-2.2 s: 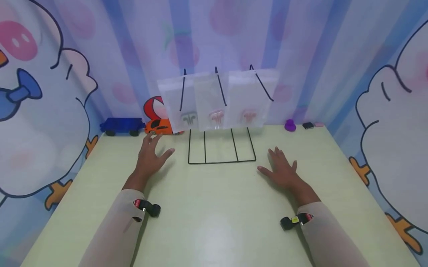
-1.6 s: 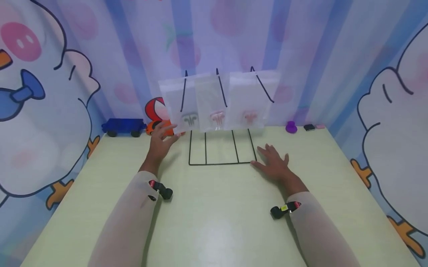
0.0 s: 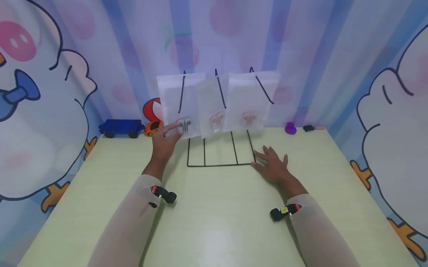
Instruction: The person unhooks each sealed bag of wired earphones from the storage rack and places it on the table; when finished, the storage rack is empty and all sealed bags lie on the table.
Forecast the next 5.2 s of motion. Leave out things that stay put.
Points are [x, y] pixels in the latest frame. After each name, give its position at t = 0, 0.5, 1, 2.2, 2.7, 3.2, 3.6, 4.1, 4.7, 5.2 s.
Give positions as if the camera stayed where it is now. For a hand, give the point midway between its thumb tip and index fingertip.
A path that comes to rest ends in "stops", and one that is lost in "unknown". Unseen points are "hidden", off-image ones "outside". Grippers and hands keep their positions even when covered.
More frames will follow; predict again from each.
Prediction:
white sealed bag with dark earphones: [181, 107] [183, 110] [182, 118] [181, 136] [180, 145] [180, 149] [182, 150] [171, 149] [160, 154] [160, 159]
left hand: [184, 128] [182, 132] [180, 140] [179, 160] [177, 170] [176, 173] [176, 171] [165, 163] [156, 163] [157, 166]

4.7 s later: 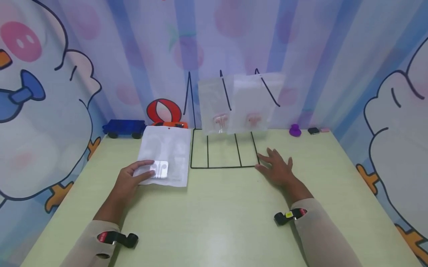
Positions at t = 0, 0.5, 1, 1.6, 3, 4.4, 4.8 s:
left hand: [159, 164] [160, 167] [162, 167] [159, 168] [174, 152] [213, 133] [218, 130]

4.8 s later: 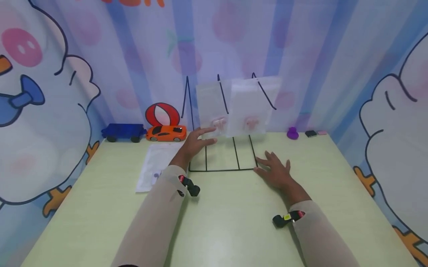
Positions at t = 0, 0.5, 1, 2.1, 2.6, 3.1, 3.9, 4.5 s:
glossy sealed bag with pink earphones: [214, 110] [214, 111] [212, 112] [213, 124] [216, 132] [219, 140] [222, 150] [223, 153]
left hand: [216, 133] [219, 132] [213, 133] [208, 144] [208, 152] [208, 162] [213, 175] [213, 177]

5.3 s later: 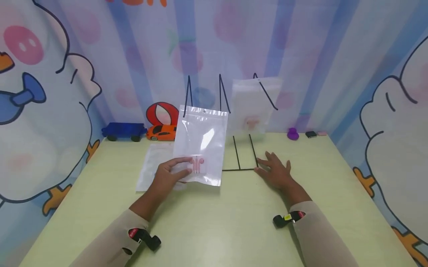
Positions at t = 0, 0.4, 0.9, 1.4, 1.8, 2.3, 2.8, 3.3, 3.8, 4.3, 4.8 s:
glossy sealed bag with pink earphones: [199, 145] [174, 147] [151, 152] [133, 159] [121, 159] [118, 163] [118, 165] stops
left hand: [192, 162] [168, 160] [145, 161] [128, 164] [117, 164] [112, 167] [113, 169] [114, 174] [120, 169] [168, 160] [198, 152]

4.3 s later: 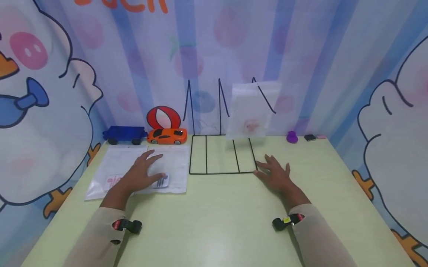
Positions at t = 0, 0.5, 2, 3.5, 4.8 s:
white sealed bag with pink earphones: [253, 111] [253, 111] [253, 111] [252, 110] [264, 119]
left hand: [168, 162] [198, 154] [220, 161] stops

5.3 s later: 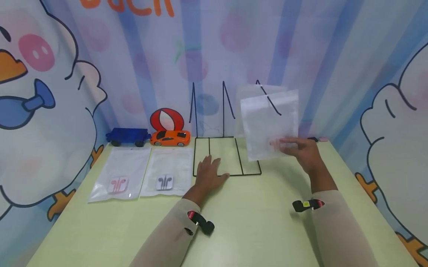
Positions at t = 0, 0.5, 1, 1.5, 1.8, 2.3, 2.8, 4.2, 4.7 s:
white sealed bag with pink earphones: [270, 126] [274, 130] [278, 137] [282, 140] [284, 142] [292, 151] [296, 164] [285, 171] [285, 171]
right hand: [275, 143] [278, 148] [283, 155] [287, 158] [290, 160] [298, 167] [301, 173] [295, 178] [296, 179]

